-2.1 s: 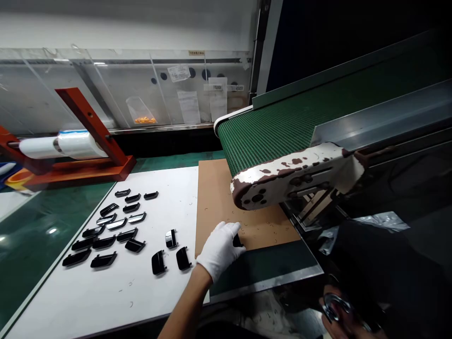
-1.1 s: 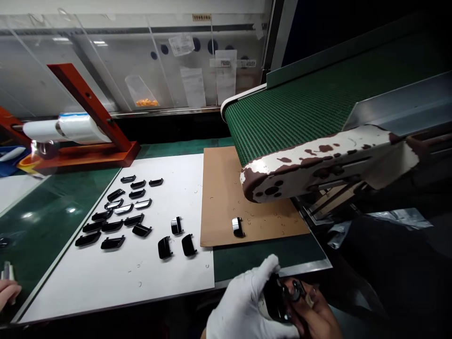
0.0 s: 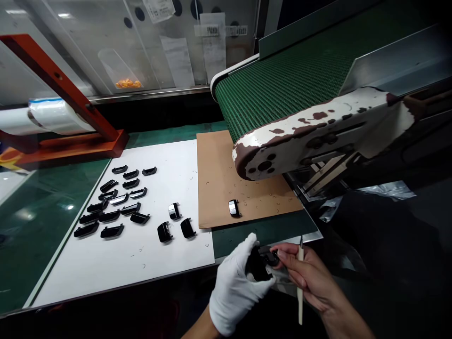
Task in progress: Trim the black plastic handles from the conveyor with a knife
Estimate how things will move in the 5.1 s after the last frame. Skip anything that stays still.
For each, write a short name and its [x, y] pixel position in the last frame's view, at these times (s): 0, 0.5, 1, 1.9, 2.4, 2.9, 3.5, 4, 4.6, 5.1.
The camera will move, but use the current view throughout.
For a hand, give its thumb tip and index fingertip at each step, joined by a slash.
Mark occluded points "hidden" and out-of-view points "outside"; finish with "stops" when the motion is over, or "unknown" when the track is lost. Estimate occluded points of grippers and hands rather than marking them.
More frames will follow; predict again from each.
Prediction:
glossy black plastic handle: [257, 264] [267, 265] [266, 262] [279, 273] [281, 274] [278, 272] [275, 268] [272, 266] [272, 275] [271, 276]
black plastic sprue: [272, 256] [283, 257] hidden hidden hidden hidden hidden hidden hidden hidden
left hand: [266, 276]/[253, 235] [279, 275]/[273, 240] [260, 265]/[271, 237] [310, 304]/[279, 235] [303, 303]/[280, 235] [303, 298]/[277, 236] [301, 298]/[273, 234] [299, 298]/[271, 229] [295, 305]/[273, 235] [294, 310]/[277, 239]
right hand: [276, 248]/[271, 251] [284, 249]/[278, 252] [359, 243]/[359, 241] outside/[287, 279] [284, 329]/[274, 266] [286, 318]/[275, 266] [288, 315]/[281, 273] [279, 319]/[282, 270] [273, 326]/[276, 262] [274, 332]/[273, 263]

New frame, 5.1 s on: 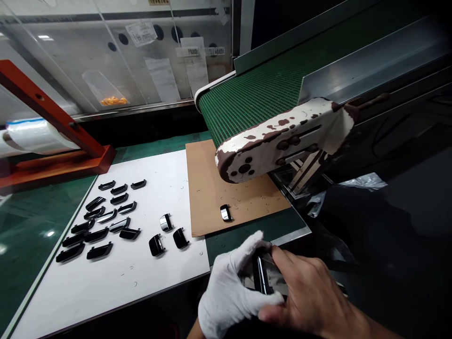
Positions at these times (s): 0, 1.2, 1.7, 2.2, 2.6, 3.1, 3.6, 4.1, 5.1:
glossy black plastic handle: [261, 273] [242, 252] [229, 242] [237, 245] [255, 264] [258, 268] [256, 268] [256, 267] [257, 263]
cream-handled trimming knife: hidden [272, 285] hidden hidden hidden hidden hidden hidden [267, 267]
left hand: [282, 302]/[264, 237] [245, 282]/[245, 222] [236, 231]/[244, 226] [255, 264]/[238, 217] [285, 294]/[251, 224] [287, 298]/[259, 227] [284, 295]/[256, 230] [282, 294]/[254, 229] [280, 287]/[253, 230]
right hand: [262, 322]/[264, 261] [278, 264]/[261, 267] unknown

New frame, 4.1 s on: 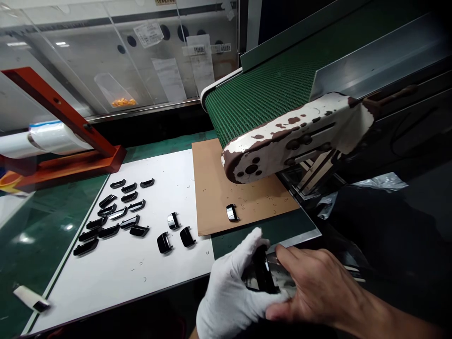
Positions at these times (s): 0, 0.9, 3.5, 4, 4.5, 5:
glossy black plastic handle: [232, 213] [232, 213] hidden hidden [261, 237] [267, 256]
glossy black plastic handle: [263, 270] [264, 266] [174, 199] stops
right hand: [268, 320]/[281, 271] [269, 308]/[282, 278] unknown

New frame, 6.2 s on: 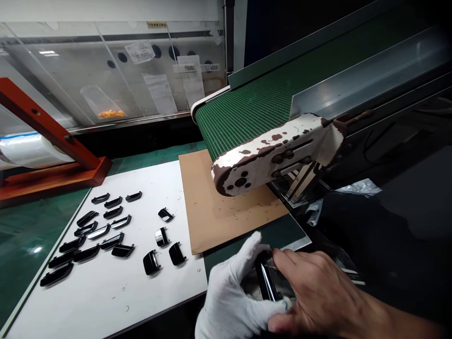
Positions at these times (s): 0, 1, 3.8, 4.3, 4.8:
glossy black plastic handle: [267, 278] [268, 276] [255, 258] [228, 249] [247, 269]
left hand: [291, 307]/[263, 237] [293, 306]/[262, 232] [282, 280]/[250, 227] [232, 258]/[225, 221] [265, 290]/[239, 225]
right hand: [273, 335]/[277, 277] [271, 337]/[276, 272] [282, 274]/[285, 285] unknown

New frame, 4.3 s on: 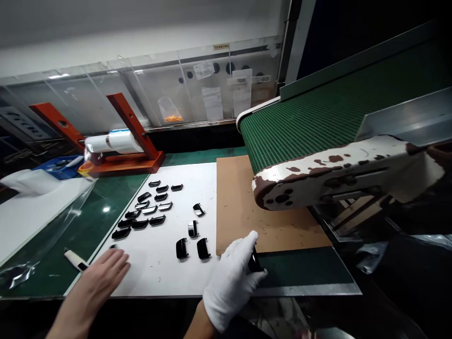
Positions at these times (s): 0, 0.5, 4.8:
glossy black plastic handle: [254, 260] [278, 292] hidden
left hand: [256, 271]/[256, 231] [293, 321]/[276, 240] outside

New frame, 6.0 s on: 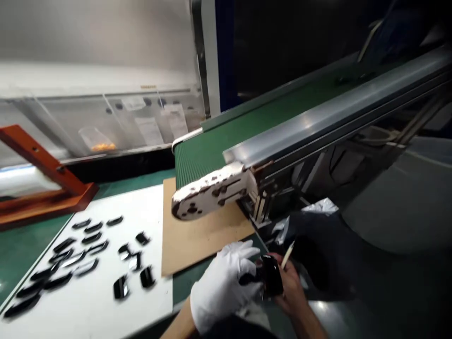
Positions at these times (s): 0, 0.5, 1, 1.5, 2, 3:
cream-handled trimming knife: [287, 255] [263, 293] [288, 281] [282, 279] [273, 280] [253, 269]
pair of black handles on a sprue: [266, 275] [243, 307] [261, 291] [257, 297] [243, 293] [240, 302]
left hand: [262, 286]/[261, 285] [235, 315]/[230, 316] [225, 315]/[220, 262] outside/[225, 254] [242, 326]/[226, 256] [236, 326]/[221, 274]
right hand: [268, 259]/[260, 263] [239, 308]/[238, 301] [261, 282]/[259, 293] [254, 289]/[255, 298] [246, 291]/[248, 295] [239, 296]/[242, 300]

